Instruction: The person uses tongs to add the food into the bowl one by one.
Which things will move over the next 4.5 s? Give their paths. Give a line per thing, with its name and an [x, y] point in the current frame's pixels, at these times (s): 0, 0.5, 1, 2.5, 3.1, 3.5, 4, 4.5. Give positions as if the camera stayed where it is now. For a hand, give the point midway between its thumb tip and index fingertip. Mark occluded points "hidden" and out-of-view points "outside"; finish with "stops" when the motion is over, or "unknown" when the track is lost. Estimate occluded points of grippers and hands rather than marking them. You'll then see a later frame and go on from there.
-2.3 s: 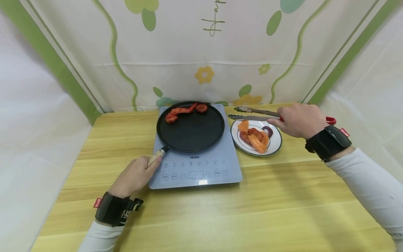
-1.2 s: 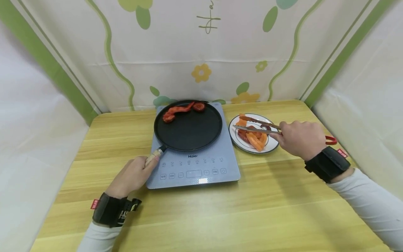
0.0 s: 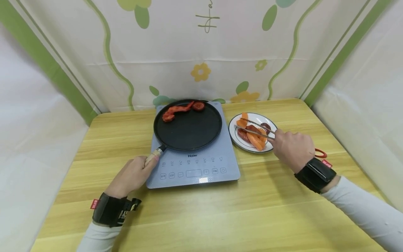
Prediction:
metal tongs with red handles: [271, 135] [272, 135] [274, 136] [287, 110] [284, 115] [285, 116] [286, 118] [287, 119]
right hand: [279, 144] [279, 142] [281, 144] [292, 114] [290, 119] [291, 121] [290, 123] [290, 125]

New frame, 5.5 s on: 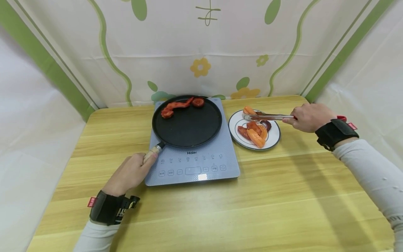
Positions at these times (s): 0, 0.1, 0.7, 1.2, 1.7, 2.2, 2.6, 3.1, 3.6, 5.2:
metal tongs with red handles: [289, 117] [289, 117] [291, 115] [291, 114] [290, 112] [287, 110] [282, 110] [275, 110] [266, 111] [251, 117]
wide striped salmon slice: [250, 112] [250, 111] [251, 109] [250, 107] [248, 104] [244, 101] [237, 100] [230, 102] [222, 103] [207, 111]
right hand: [293, 123] [294, 123] [294, 122] [295, 120] [294, 119] [290, 116] [285, 116] [277, 117] [270, 118] [253, 124]

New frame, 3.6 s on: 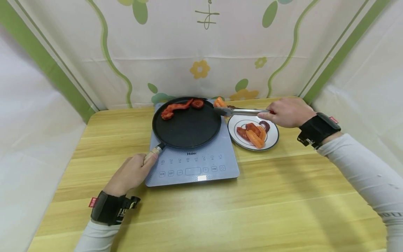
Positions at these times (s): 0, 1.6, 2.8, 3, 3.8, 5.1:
metal tongs with red handles: [264, 112] [250, 118] [251, 115] [250, 115] [249, 114] [275, 114]
wide striped salmon slice: [221, 104] [207, 112] [207, 116] [207, 115] stops
right hand: [268, 119] [251, 125] [254, 121] [254, 122] [251, 120] [283, 122]

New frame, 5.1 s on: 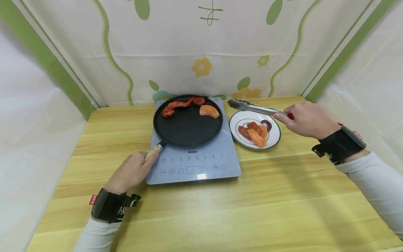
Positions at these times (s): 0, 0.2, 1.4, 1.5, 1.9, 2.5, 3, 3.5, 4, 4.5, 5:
metal tongs with red handles: [278, 113] [286, 115] [299, 148] [299, 150] [296, 155] [291, 158] [290, 158] [291, 157] [291, 156] [291, 154] [291, 151]
long salmon slice: [256, 138] [256, 138] [256, 138] [256, 138] [257, 135] [256, 135] [256, 135] [256, 134] [255, 132] [255, 130] [253, 127]
right hand: [287, 121] [295, 125] [311, 161] [312, 163] [308, 170] [303, 172] [302, 173] [303, 172] [303, 170] [303, 169] [304, 166]

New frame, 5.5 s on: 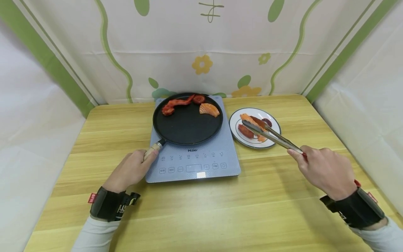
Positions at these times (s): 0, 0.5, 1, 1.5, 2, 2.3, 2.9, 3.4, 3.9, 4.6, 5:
metal tongs with red handles: [290, 146] [286, 141] [279, 137] [267, 135] [252, 131] [246, 130] [242, 129] [243, 128] [242, 126] [248, 121] [255, 121]
long salmon slice: [251, 121] [246, 117] [237, 114] [225, 113] [212, 114] [208, 115] [207, 116] [207, 117] stops
right hand: [303, 160] [299, 155] [290, 150] [278, 148] [262, 141] [256, 141] [252, 139] [250, 135] [249, 133] [259, 131] [265, 132]

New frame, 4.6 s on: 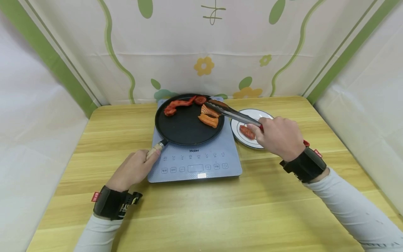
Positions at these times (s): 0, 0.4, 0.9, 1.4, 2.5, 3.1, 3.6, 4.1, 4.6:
metal tongs with red handles: [249, 121] [256, 121] [269, 123] [277, 127] [281, 143] [282, 146] [280, 147] [276, 147] [275, 148]
right hand: [260, 132] [266, 133] [281, 134] [288, 140] [290, 154] [290, 158] [289, 159] [283, 158] [284, 159]

